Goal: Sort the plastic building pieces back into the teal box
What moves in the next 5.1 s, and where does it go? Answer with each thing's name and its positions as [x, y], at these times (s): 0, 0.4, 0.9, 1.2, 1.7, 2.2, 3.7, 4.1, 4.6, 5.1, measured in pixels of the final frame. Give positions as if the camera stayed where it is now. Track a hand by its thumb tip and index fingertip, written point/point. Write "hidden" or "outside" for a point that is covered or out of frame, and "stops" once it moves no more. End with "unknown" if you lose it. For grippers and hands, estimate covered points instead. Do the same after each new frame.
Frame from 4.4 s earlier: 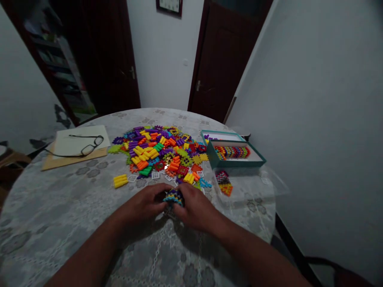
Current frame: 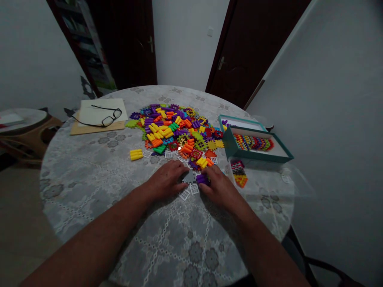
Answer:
purple ridged block: [202, 179] [202, 169] [200, 167] [199, 172] [192, 178] [215, 153] hidden hidden hidden hidden
yellow ridged block: [202, 163] [202, 163] [200, 160] [200, 166] [191, 173] [216, 143] [242, 123] stops
orange ridged block: [209, 161] [209, 161] [209, 161] [209, 161] [209, 161] [209, 161] [205, 160] [200, 159] [196, 162] [196, 161]
yellow ridged block: [136, 155] [136, 155] [136, 155] [136, 155] [136, 155] [136, 155] [136, 155] [136, 155] [137, 156] [173, 156]
gray gear piece: [190, 176] [189, 175] [182, 171] [172, 166] hidden hidden hidden hidden [168, 163] hidden
left hand: [187, 185]/[190, 174] [185, 182]/[191, 168] [179, 180]/[187, 166] [169, 171]/[175, 160] [186, 180]/[192, 170] [185, 175]/[187, 171] [181, 173]/[185, 172] [181, 171]/[184, 169] [137, 159]/[135, 148] [177, 162]/[175, 149]
right hand: [202, 184]/[199, 176] [203, 174]/[200, 166] [200, 170]/[199, 166] [201, 176]/[200, 160] [193, 184]/[187, 167] [216, 157]/[209, 147] [209, 163]/[206, 161] [202, 162]/[198, 158] [197, 168]/[192, 157] [192, 162]/[193, 156]

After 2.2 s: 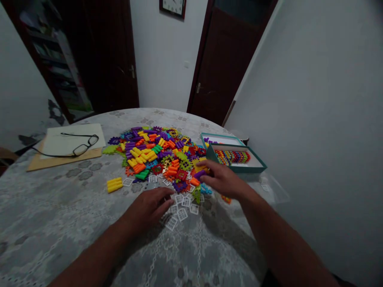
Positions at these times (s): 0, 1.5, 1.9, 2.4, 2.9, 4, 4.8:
yellow ridged block: [200, 163] [221, 142] stops
orange ridged block: [194, 182] [192, 180] [187, 181] [183, 184] [183, 184] [170, 181] [196, 153]
yellow ridged block: [115, 185] [115, 185] [115, 185] [117, 186] [159, 182] [167, 185] hidden
left hand: [172, 201]/[175, 196] [168, 199]/[172, 197] [168, 197]/[171, 194] [117, 190]/[115, 177] [163, 188]/[161, 175] [166, 194]/[168, 194] [165, 192]/[168, 194]
right hand: [202, 177]/[194, 168] [196, 183]/[193, 181] [189, 184]/[184, 180] [184, 190]/[178, 180] [179, 186]/[179, 179] [171, 186]/[167, 182] unknown

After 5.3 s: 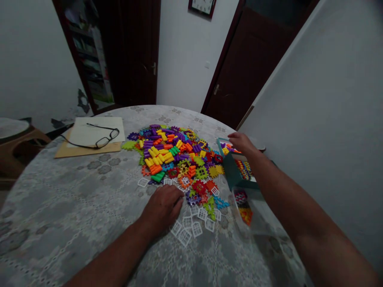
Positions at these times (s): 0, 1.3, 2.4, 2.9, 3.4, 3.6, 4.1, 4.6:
orange ridged block: [230, 146] [239, 139] [232, 150] stops
red gear piece: [199, 187] [199, 187] [194, 191] [201, 189] [173, 182] [177, 188] [188, 197] [183, 194]
purple gear piece: [193, 198] [193, 198] [193, 198] [193, 198] [185, 211] [186, 210] [190, 204] [184, 199]
orange gear piece: hidden hidden hidden [197, 217] [197, 217] [197, 217] [197, 217] [194, 208]
left hand: [180, 200]/[183, 201] [180, 201]/[184, 198] [181, 204]/[186, 196] [183, 201]/[187, 189] [173, 186]/[173, 183] [176, 190]/[177, 185] [183, 199]/[188, 198] [180, 200]/[183, 198]
right hand: [224, 139]/[223, 138] [242, 140]/[240, 140] [197, 198]/[194, 191] [203, 194]/[198, 183] [185, 218]/[182, 204] [190, 209]/[184, 205] [195, 201]/[187, 190] [192, 214]/[195, 203]

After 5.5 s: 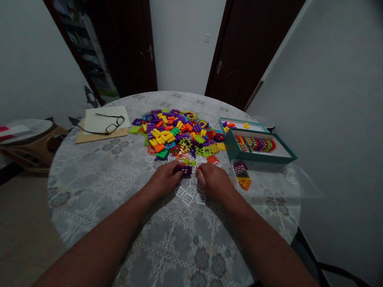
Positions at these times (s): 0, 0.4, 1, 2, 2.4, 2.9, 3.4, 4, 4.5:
orange gear piece: [198, 170] [189, 170] [188, 170] [189, 177] hidden hidden hidden hidden hidden
orange gear piece: [212, 159] [212, 159] [209, 160] [199, 162] [190, 169] hidden hidden hidden hidden
left hand: [182, 173]/[185, 172] [183, 174]/[187, 171] [184, 176]/[189, 171] [188, 180]/[188, 180] [185, 178]/[189, 172] [184, 177]/[191, 171] [185, 175]/[189, 163] [184, 176]/[191, 168] [184, 178]/[189, 173]
right hand: [200, 172]/[200, 173] [195, 172]/[189, 169] [206, 162]/[202, 154] [202, 163]/[198, 159] [194, 171]/[189, 166] [190, 172]/[183, 170] [192, 175]/[188, 164] [198, 166]/[194, 158] [203, 160]/[208, 157]

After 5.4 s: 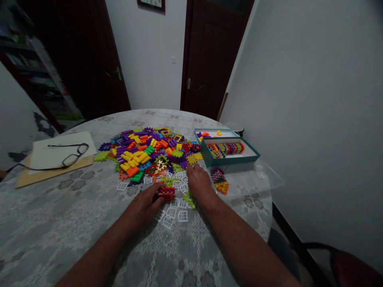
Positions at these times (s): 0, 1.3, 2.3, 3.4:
stack of red, purple and orange gears: [166, 193] [165, 193] [163, 192] [170, 185]
left hand: [164, 196]/[167, 188] [162, 199]/[169, 184] [162, 199]/[171, 183] [163, 193]/[166, 180]
right hand: [193, 173]/[189, 169] [176, 195]/[163, 183] [167, 198]/[159, 186] [172, 189]/[174, 183]

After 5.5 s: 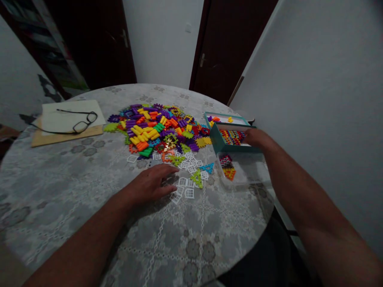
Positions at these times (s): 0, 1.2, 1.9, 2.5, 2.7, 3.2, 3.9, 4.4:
lime green triangle piece: [197, 179] [185, 183] [173, 172] [174, 170] [170, 171] [174, 177] stops
lime green triangle piece: [177, 159] [177, 159] [175, 162] [174, 165] [170, 169] [172, 175] stops
purple triangle piece: [193, 147] [193, 147] [193, 147] [193, 147] [193, 147] [193, 147] [190, 159] [179, 169]
left hand: [174, 187]/[179, 173] [176, 183]/[181, 172] [168, 175]/[167, 176] [167, 172]/[169, 172] [167, 174]/[169, 169] [168, 178]/[167, 178] [171, 180]/[169, 179] [170, 179]/[170, 176]
right hand: [242, 139]/[242, 137] [193, 190]/[188, 186] [177, 168]/[175, 161] [179, 165]/[176, 162] [175, 174]/[171, 173] [184, 162]/[177, 156] [187, 161]/[185, 160] [182, 168]/[182, 174]

